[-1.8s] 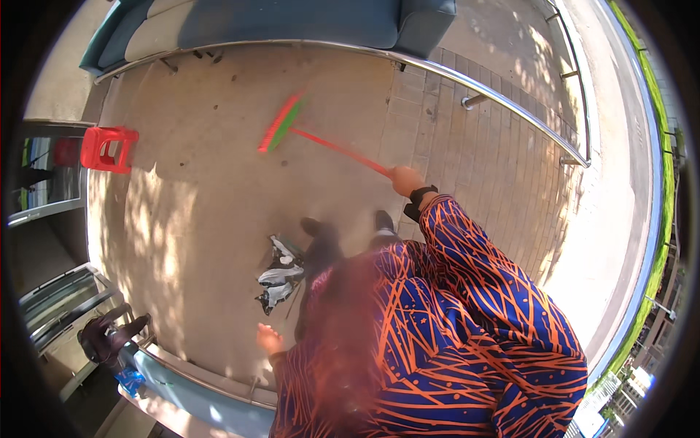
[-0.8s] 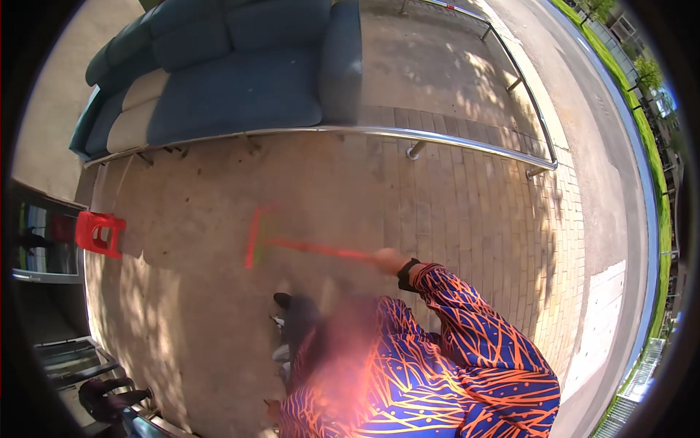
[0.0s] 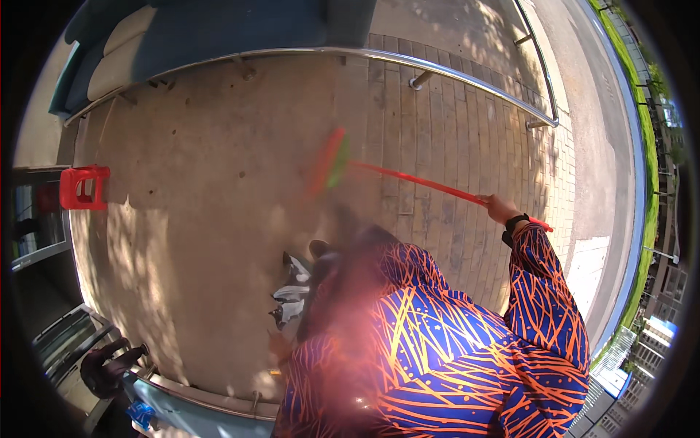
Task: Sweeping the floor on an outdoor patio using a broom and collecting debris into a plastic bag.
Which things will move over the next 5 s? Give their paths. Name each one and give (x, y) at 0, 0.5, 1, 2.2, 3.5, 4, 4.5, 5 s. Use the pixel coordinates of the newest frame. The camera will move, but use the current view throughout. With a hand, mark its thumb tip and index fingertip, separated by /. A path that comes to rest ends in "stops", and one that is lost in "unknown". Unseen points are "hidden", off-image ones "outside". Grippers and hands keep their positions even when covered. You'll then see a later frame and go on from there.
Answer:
red-handled broom with green head: (410, 178) (435, 174) (435, 179) (359, 203) (296, 182) (252, 240) (264, 266) (261, 322)
long-handled dustpan lined with a plastic bag: (292, 293) (280, 245) (303, 194) (301, 167) (259, 218) (249, 312) (295, 371) (326, 382)
left hand: (273, 323)/(281, 331) (279, 280)/(283, 288) (293, 221)/(286, 227) (297, 197)/(292, 200) (269, 247)/(269, 253) (273, 322)/(284, 327) (333, 396)/(344, 388) (362, 389)/(369, 380)
right hand: (489, 205)/(480, 198) (490, 242)/(488, 235) (450, 251)/(450, 247) (418, 294)/(412, 292) (405, 248)/(403, 249) (344, 240)/(346, 242) (335, 212)/(337, 212) (288, 269)/(290, 267)

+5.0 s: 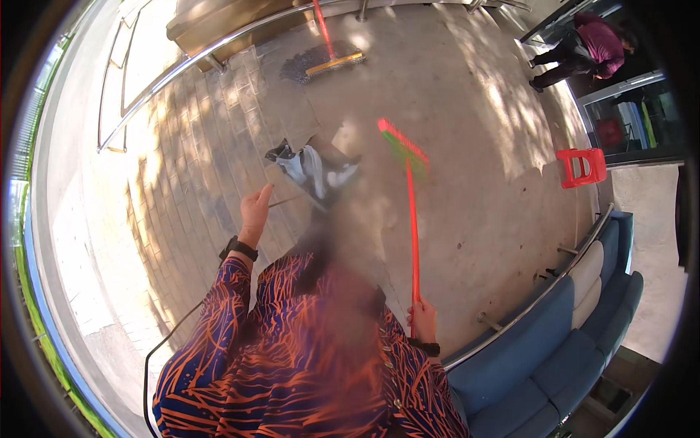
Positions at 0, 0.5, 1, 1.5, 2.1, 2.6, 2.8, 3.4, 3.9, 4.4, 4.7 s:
red-handled broom with green head: (413, 214) (384, 108) (364, 139) (349, 257) (329, 188) (256, 267) (222, 229) (185, 168) (167, 211) (140, 188) (183, 246)
long-handled dustpan lined with a plastic bag: (314, 173) (264, 181) (236, 235) (249, 294) (224, 314) (201, 314) (197, 309) (186, 304) (200, 315) (201, 319) (209, 340)
left hand: (265, 188)/(265, 205) (249, 200)/(252, 218) (219, 255)/(228, 267) (202, 327)/(213, 333) (195, 344)/(205, 349) (190, 340)/(199, 345) (187, 343)/(195, 346) (191, 357)/(199, 356) (198, 368)/(206, 365) (208, 379)/(216, 377) (216, 377)/(222, 374)
right hand: (415, 304)/(411, 298) (399, 156)/(397, 146) (391, 202)/(389, 193) (397, 339)/(397, 331) (348, 239)/(347, 229) (309, 344)/(306, 332) (268, 290)/(268, 276) (219, 188)/(215, 182) (196, 212)/(197, 207) (164, 193)/(164, 191) (216, 252)/(211, 245)

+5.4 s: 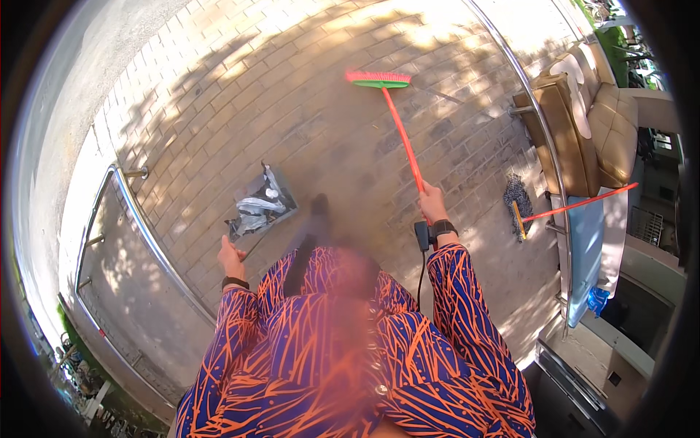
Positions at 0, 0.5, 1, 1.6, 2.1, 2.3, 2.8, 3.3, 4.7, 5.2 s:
red-handled broom with green head: (401, 131) (409, 265) (351, 160) (301, 72) (388, 211) (376, 191) (298, 78) (355, 159) (423, 262) (405, 281)
long-handled dustpan lined with a plastic bag: (264, 205) (260, 243) (242, 249) (224, 221) (225, 198) (228, 182) (223, 170) (207, 199) (240, 270) (246, 271)
left hand: (223, 238)/(233, 249) (211, 264)/(221, 272) (200, 274)/(211, 278) (190, 262)/(200, 268) (190, 219)/(198, 230) (189, 206)/(196, 217) (183, 209)/(190, 220) (184, 221)/(192, 230) (195, 284)/(199, 291) (195, 283)/(202, 291)
right hand: (420, 197)/(419, 183) (431, 343)/(431, 330) (390, 231)/(387, 214) (343, 115)/(339, 108) (408, 296)/(409, 281) (394, 289)/(395, 272) (341, 129)/(339, 118) (405, 246)/(405, 230) (425, 332)/(426, 318) (401, 350)/(403, 341)

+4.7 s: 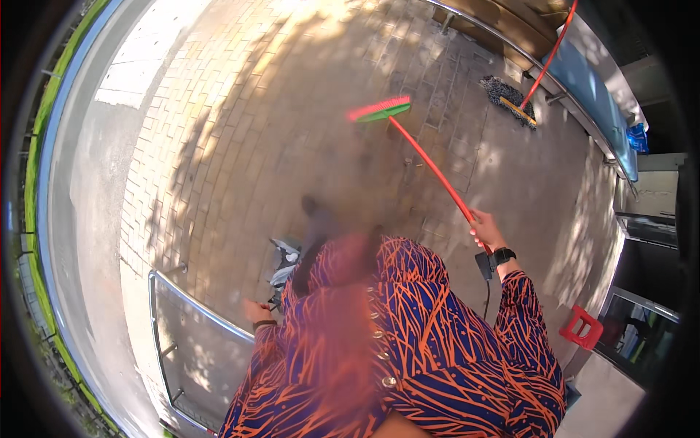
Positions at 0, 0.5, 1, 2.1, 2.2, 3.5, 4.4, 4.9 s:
red-handled broom with green head: (424, 157) (432, 195) (443, 192) (489, 264) (491, 265) (393, 291) (398, 289) (379, 270)
long-handled dustpan lined with a plastic bag: (284, 266) (288, 262) (287, 228) (339, 242) (342, 242) (386, 230) (359, 223) (347, 215)
left hand: (247, 295)/(254, 301) (246, 292)/(255, 298) (246, 250)/(252, 261) (290, 227)/(289, 239) (294, 227)/(292, 240) (377, 240)/(364, 235) (346, 224)/(336, 221) (329, 223)/(317, 219)
right hand: (473, 222)/(466, 210) (469, 265)/(467, 256) (469, 273)/(468, 261) (476, 330)/(480, 319) (475, 327)/(478, 318) (357, 361)/(353, 358) (367, 365)/(365, 361) (366, 368)/(364, 360)

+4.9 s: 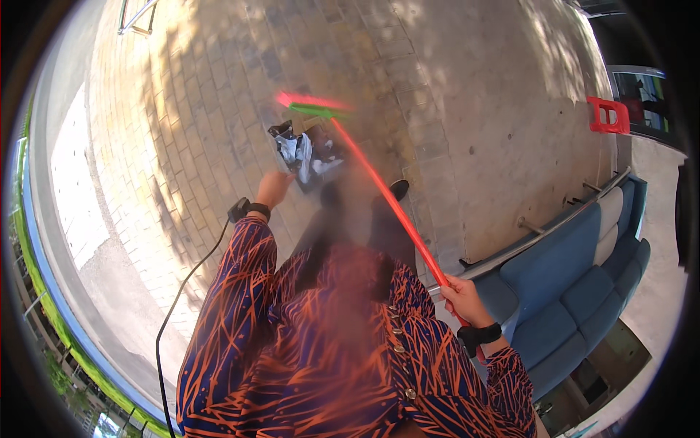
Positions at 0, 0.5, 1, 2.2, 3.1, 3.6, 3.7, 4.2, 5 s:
red-handled broom with green head: (376, 178) (398, 150) (335, 177) (461, 182) (511, 213) (460, 252) (452, 259) (492, 224) (428, 271)
long-handled dustpan lined with a plastic bag: (307, 154) (292, 162) (282, 164) (287, 174) (296, 265) (291, 273) (298, 271) (317, 245) (339, 234)
left hand: (297, 176)/(286, 182) (281, 180)/(273, 188) (275, 183)/(271, 192) (275, 200)/(269, 206) (259, 292)/(255, 291) (261, 305)/(257, 306) (257, 300)/(262, 308) (270, 281)/(270, 288) (312, 250)/(301, 251)
right hand: (443, 288)/(436, 280) (426, 229)/(429, 227) (411, 283)/(407, 286) (462, 269)/(459, 267) (490, 257)/(493, 253) (443, 321)/(448, 310) (441, 333)/(445, 321) (478, 282)/(483, 272) (423, 346)/(428, 334)

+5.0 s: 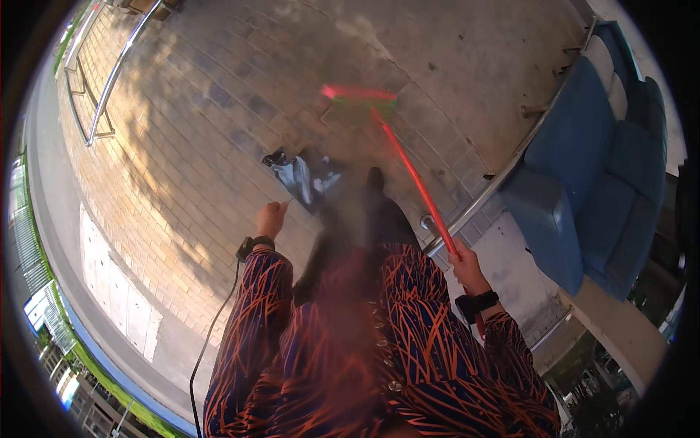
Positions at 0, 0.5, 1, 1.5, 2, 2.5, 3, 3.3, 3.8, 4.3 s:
red-handled broom with green head: (407, 164) (370, 196) (359, 213) (349, 211) (295, 216) (281, 216) (276, 225) (275, 240) (274, 222) (273, 207)
long-handled dustpan lined with a plastic bag: (306, 177) (300, 185) (294, 191) (267, 221) (260, 230) (255, 240) (251, 245) (248, 248) (258, 262) (280, 295)
left hand: (287, 202)/(281, 211) (299, 205)/(294, 210) (288, 217)/(283, 222) (260, 237)/(259, 245) (258, 256)/(259, 263) (253, 256)/(257, 263) (253, 260)/(257, 266) (254, 262)/(258, 267) (268, 285)/(275, 290) (288, 317)/(298, 316)
right hand: (451, 253)/(451, 236) (412, 269)/(412, 254) (417, 294)/(413, 275) (403, 278)/(400, 258) (367, 262)/(359, 243) (344, 253)/(333, 237) (346, 260)/(334, 243) (349, 267)/(339, 253) (365, 250)/(353, 236) (360, 211)/(348, 200)

